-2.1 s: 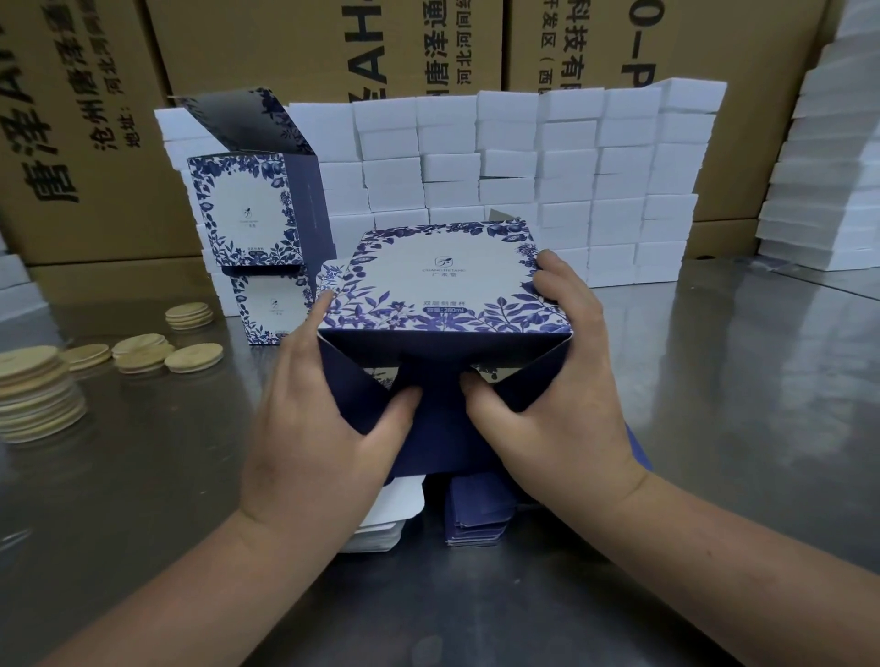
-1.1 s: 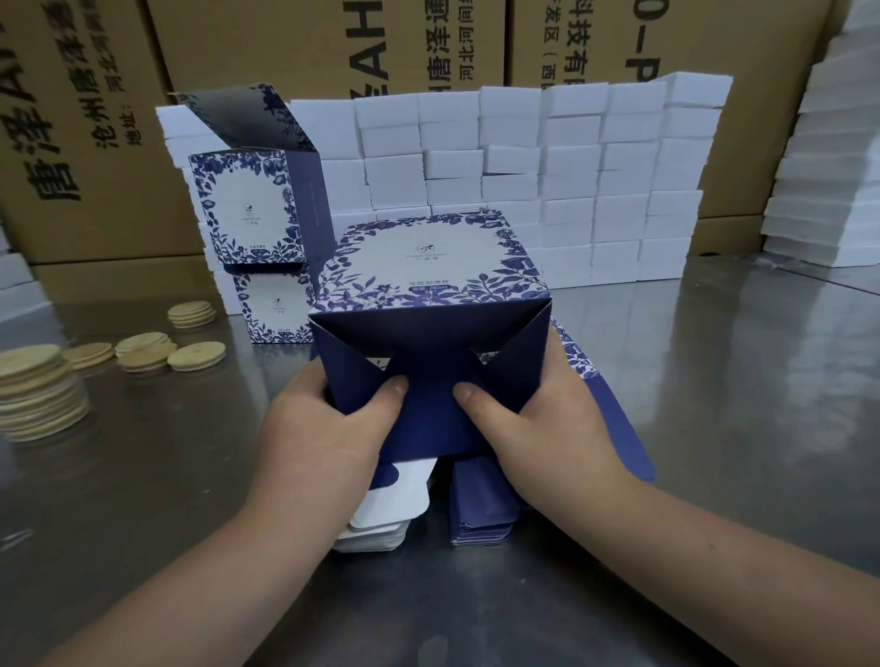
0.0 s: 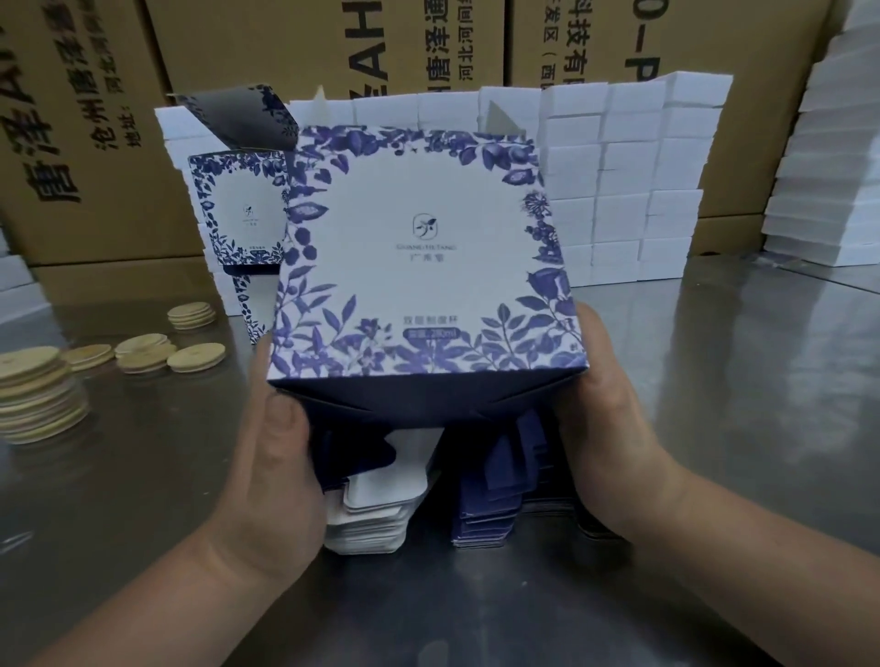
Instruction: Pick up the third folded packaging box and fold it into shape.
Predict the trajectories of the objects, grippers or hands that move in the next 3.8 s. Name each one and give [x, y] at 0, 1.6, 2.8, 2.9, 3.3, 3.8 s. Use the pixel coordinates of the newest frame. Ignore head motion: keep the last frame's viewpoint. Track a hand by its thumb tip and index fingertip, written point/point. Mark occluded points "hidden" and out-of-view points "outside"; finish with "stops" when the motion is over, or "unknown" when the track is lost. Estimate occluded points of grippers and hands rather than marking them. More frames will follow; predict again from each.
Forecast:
blue floral packaging box: hidden [431, 303] [419, 361] [418, 365] [420, 371] [424, 373]

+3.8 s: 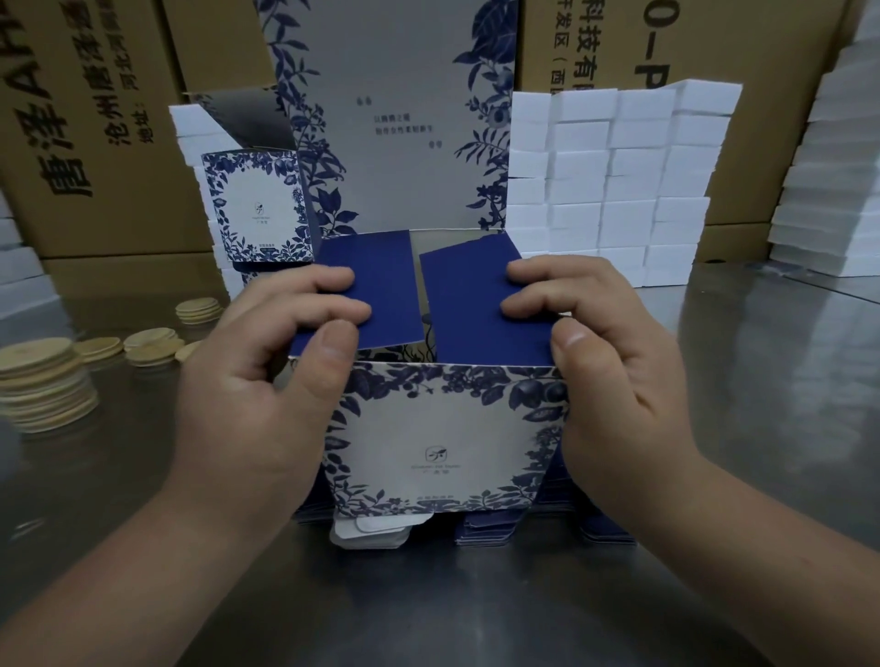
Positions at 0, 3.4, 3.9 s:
blue floral packaging box: [435, 371] [407, 348] [399, 346]
left hand: [343, 299]/[372, 302] [298, 330]/[332, 260] [283, 291]/[297, 250]
right hand: [557, 318]/[506, 307] [502, 325]/[496, 280] [485, 345]/[473, 297]

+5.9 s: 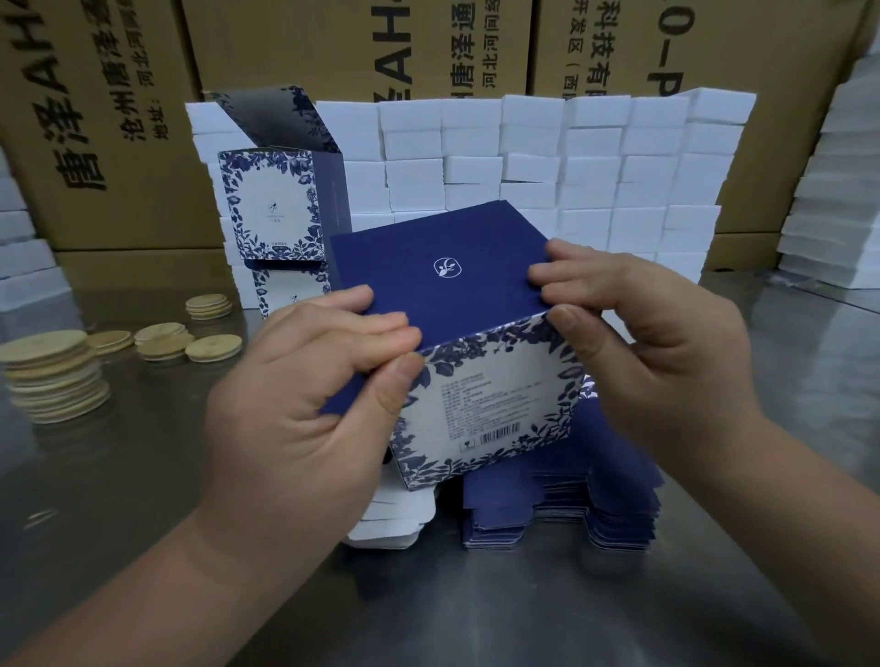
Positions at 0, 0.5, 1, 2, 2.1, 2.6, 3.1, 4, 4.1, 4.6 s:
blue floral packaging box: [457, 341] [460, 341] [455, 341] [444, 275] [443, 249] [456, 313] [421, 322] [437, 325] [436, 332] [441, 332]

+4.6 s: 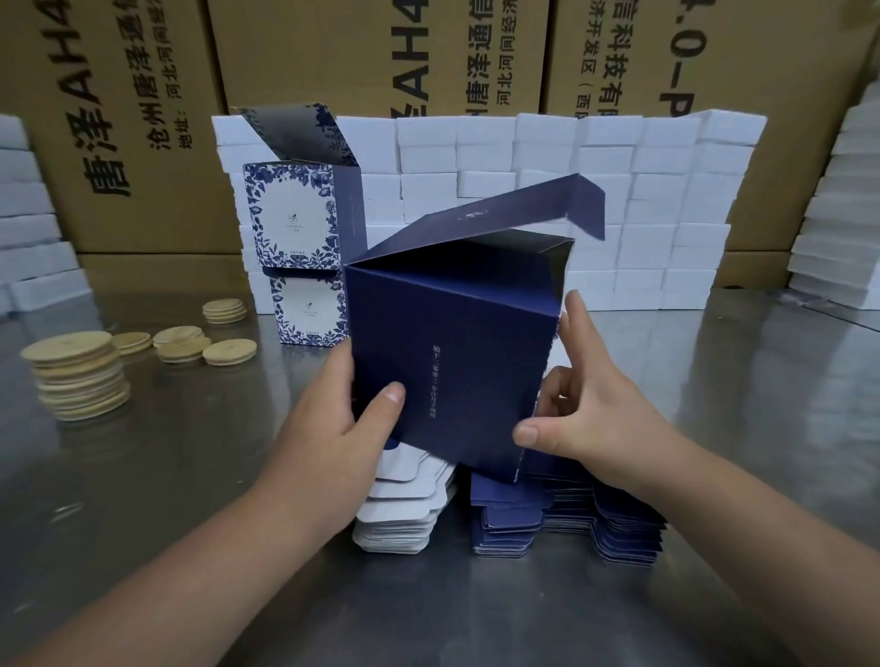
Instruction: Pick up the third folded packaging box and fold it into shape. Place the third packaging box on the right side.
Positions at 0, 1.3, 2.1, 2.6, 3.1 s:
blue floral packaging box: [457, 344] [684, 318] [567, 180] [481, 212] [456, 251]
left hand: [397, 381]/[411, 340] [324, 375]/[354, 383] [317, 373]/[346, 382] [349, 382]/[366, 384] [350, 380]/[372, 391]
right hand: [511, 438]/[568, 271] [645, 345]/[762, 343] [535, 205]/[652, 189] [445, 235]/[543, 204] [460, 303]/[460, 307]

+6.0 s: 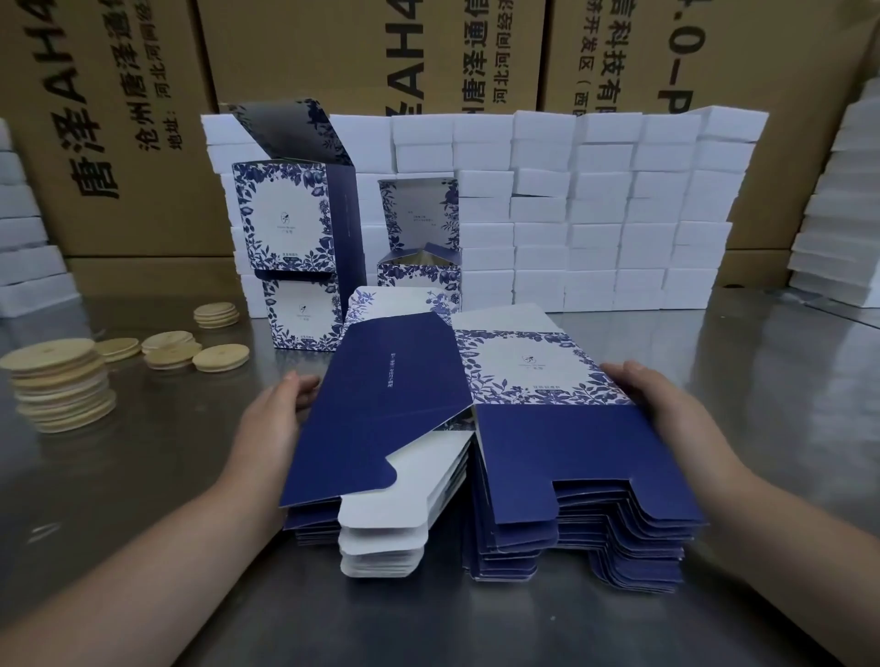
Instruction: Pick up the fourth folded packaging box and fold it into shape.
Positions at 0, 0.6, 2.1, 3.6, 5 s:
blue floral packaging box: [474, 399] [471, 391] [483, 350] [484, 347] [478, 353]
left hand: [289, 370]/[324, 370] [308, 367]/[327, 363] [370, 400]/[359, 308] [415, 434]/[391, 287] [472, 484]/[451, 312]
right hand: [612, 363]/[583, 372] [619, 363]/[593, 355] [600, 389]/[603, 285] [584, 425]/[569, 310] [516, 444]/[585, 300]

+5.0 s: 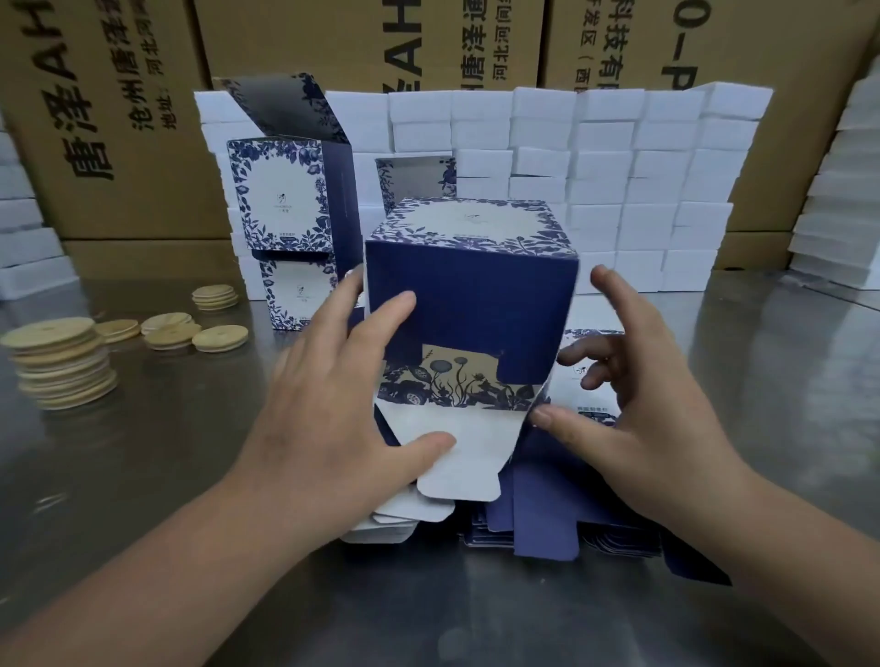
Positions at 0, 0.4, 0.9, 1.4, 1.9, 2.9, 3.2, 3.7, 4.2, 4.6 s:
blue floral packaging box: [470, 323] [521, 312] [536, 289] [538, 283] [500, 289] [496, 307] [504, 309] [494, 323] [488, 333] [489, 341]
left hand: [465, 452]/[444, 282] [476, 505]/[472, 316] [496, 518]/[456, 391] [450, 402]/[480, 333] [453, 412]/[467, 383] [408, 404]/[451, 342] [469, 439]/[467, 357] [466, 438]/[374, 254] [451, 411]/[398, 274] [452, 411]/[398, 304]
right hand: [508, 415]/[577, 271] [532, 403]/[681, 238] [550, 379]/[628, 254] [575, 348]/[588, 253] [525, 408]/[522, 354] [538, 446]/[505, 312] [549, 384]/[529, 323] [534, 388]/[537, 362] [517, 409]/[570, 268] [513, 395]/[568, 292]

